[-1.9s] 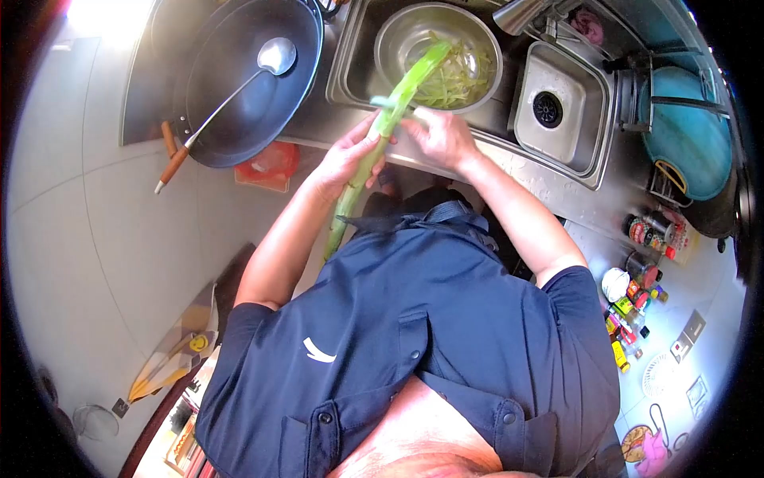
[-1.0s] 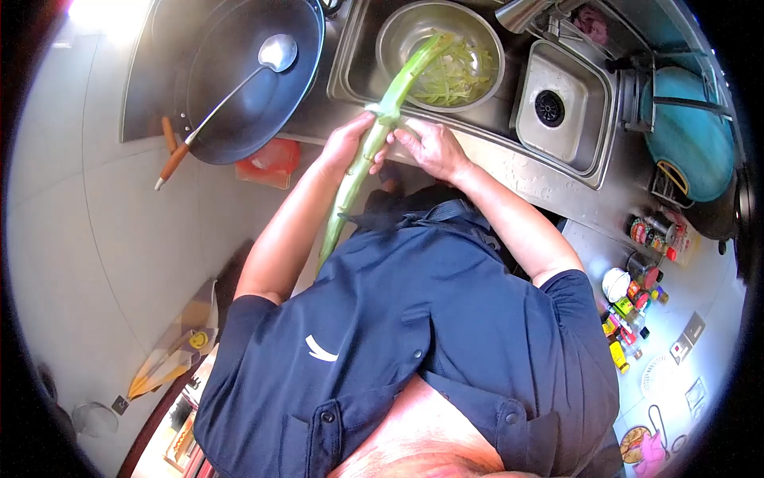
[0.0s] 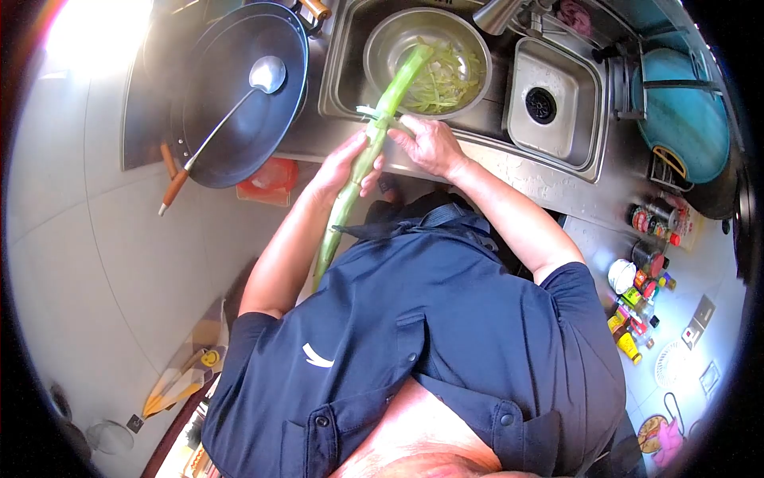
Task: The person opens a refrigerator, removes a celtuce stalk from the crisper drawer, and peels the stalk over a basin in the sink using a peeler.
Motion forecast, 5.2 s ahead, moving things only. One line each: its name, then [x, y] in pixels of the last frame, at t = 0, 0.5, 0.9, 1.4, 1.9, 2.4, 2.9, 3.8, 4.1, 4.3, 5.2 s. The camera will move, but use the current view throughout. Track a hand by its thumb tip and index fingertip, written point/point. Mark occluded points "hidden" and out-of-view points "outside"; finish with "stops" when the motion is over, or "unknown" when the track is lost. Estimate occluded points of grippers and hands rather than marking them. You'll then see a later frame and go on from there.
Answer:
long green celtuce stalk: [364, 161] [349, 186] [353, 180] [389, 167] [390, 154] [367, 153] [357, 150] [410, 100] [438, 59] [423, 56] [423, 56]
short peeled celtuce piece: hidden hidden [446, 59] [446, 59] [446, 59] [446, 59] [441, 52] [472, 80] [482, 78] [467, 89] [437, 115]
mint green vegetable peeler: [384, 117] [478, 56] [466, 79] [452, 100] [474, 84] [476, 72] [468, 61] [501, 85] [507, 85] [494, 92] [486, 90]
left hand: [362, 134]/[382, 134] [356, 139]/[373, 132] [367, 136]/[378, 140] [416, 122]/[412, 135] [395, 142]/[399, 151] [369, 149]/[374, 155] [363, 171]/[363, 168] [421, 95]/[411, 80] [440, 82]/[436, 78] [460, 87]/[469, 94] [422, 104]/[439, 126]
right hand: [391, 133]/[404, 127] [476, 65]/[481, 77] [463, 87]/[462, 105] [427, 102]/[430, 108] [439, 87]/[446, 86] [453, 87]/[464, 88] [437, 65]/[453, 59] [478, 89]/[482, 93] [490, 89]/[478, 86] [480, 102]/[465, 92] [461, 92]/[454, 83]

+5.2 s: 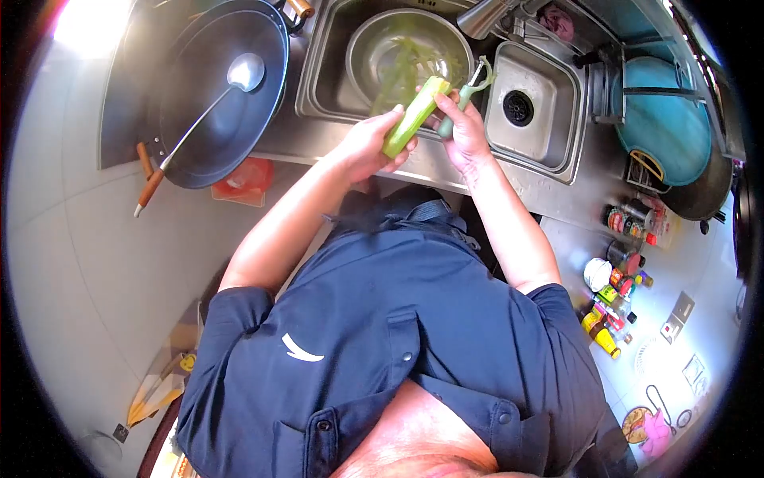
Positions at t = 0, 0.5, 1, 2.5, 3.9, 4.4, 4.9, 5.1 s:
short peeled celtuce piece: [415, 117] [396, 106] [398, 104] [391, 85] [389, 83] [383, 86] [391, 88] [389, 84]
mint green vegetable peeler: [466, 93] [428, 92] [400, 111] [394, 82] [390, 87] [424, 63] [443, 63] [418, 66]
left hand: [400, 106]/[416, 128] [383, 103]/[408, 117] [381, 104]/[398, 119] [373, 87]/[391, 100] [370, 88]/[387, 103] [366, 89]/[383, 105] [371, 93]/[384, 109] [372, 89]/[386, 100]
right hand: [440, 95]/[433, 86] [430, 110]/[431, 109] [409, 128]/[418, 124] [405, 95]/[409, 96] [401, 99]/[409, 103] [427, 75]/[434, 83] [442, 67]/[451, 78] [424, 82]/[430, 89]

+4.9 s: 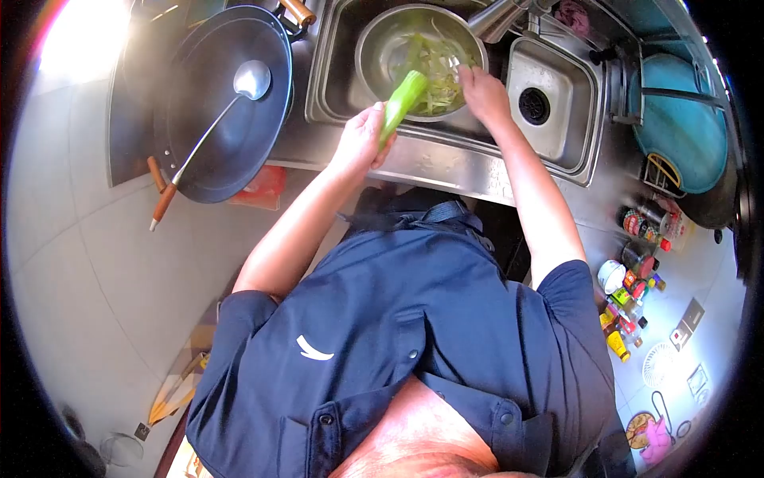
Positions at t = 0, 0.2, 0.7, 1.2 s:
mint green vegetable peeler: [456, 65] [430, 71] [459, 64] [417, 83]
left hand: [381, 103]/[395, 119] [382, 99]/[397, 109] [381, 101]/[391, 104] [377, 103]/[397, 115]
right hand: [455, 70]/[464, 79] [436, 89]/[442, 94] [463, 69]/[473, 82] [430, 94]/[436, 98]

